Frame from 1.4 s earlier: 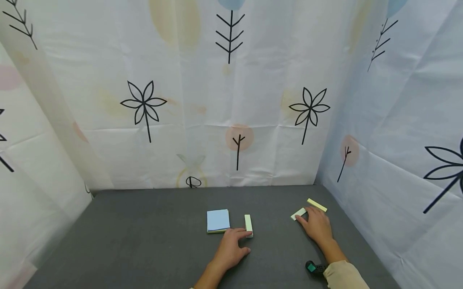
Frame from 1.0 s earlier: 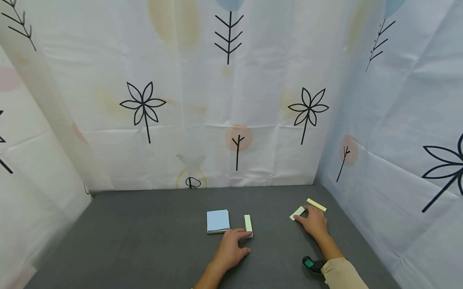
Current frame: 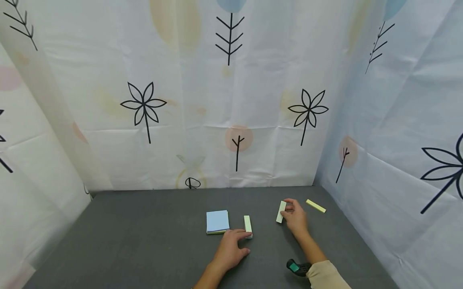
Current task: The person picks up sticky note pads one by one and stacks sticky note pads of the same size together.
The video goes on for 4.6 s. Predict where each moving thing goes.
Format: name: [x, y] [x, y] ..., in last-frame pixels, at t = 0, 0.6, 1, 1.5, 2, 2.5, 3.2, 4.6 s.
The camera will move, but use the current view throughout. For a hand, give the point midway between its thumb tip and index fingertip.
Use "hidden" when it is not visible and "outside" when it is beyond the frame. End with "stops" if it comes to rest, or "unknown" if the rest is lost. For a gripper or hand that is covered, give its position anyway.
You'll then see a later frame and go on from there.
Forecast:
narrow pale green sticky note pad: [281, 212] [260, 211] [253, 210] [249, 212] [247, 220] stops
right hand: [282, 208] [261, 207] [253, 206] [249, 207] [247, 213] [247, 215] [252, 214] [304, 209]

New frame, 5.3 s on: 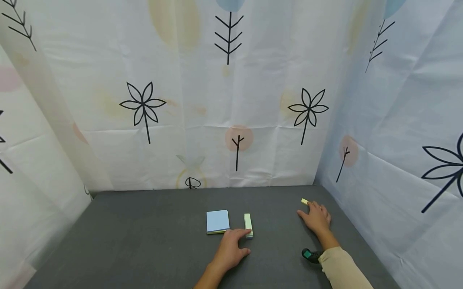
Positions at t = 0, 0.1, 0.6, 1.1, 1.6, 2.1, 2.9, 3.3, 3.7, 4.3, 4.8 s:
narrow yellow sticky note pad: [311, 204] [308, 205] [292, 205] [277, 209] [273, 212] [273, 214] [273, 214] [273, 214] [273, 213] [271, 213] [263, 211]
right hand: [304, 208] [302, 208] [288, 208] [274, 210] [266, 215] [269, 218] [270, 216] [275, 211] [275, 212] [273, 211] [264, 207]

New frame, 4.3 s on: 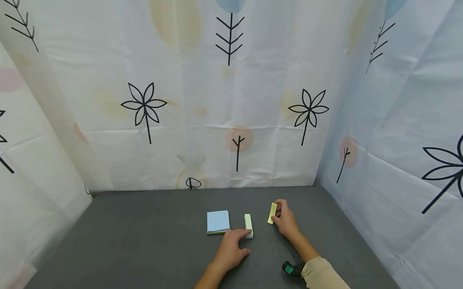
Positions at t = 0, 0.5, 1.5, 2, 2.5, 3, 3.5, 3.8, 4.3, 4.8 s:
narrow yellow sticky note pad: [272, 214] [263, 211] [249, 214] [248, 216] [249, 220] [248, 222] stops
left hand: [249, 244] [250, 244] [250, 243] [248, 237] stops
right hand: [273, 211] [265, 208] [249, 210] [248, 212] [247, 213] [246, 216] stops

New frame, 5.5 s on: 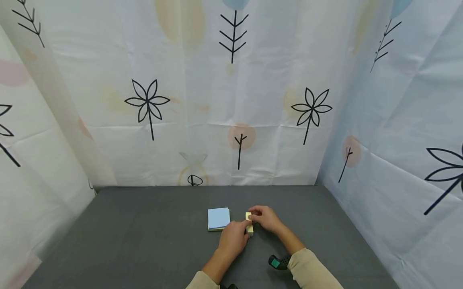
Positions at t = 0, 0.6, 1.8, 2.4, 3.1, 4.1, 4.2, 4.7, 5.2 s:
left hand: [249, 232] [249, 232] [249, 232] [241, 229] [210, 227] stops
right hand: [247, 216] [249, 217] [249, 217] [252, 210] [233, 213] [224, 227] stops

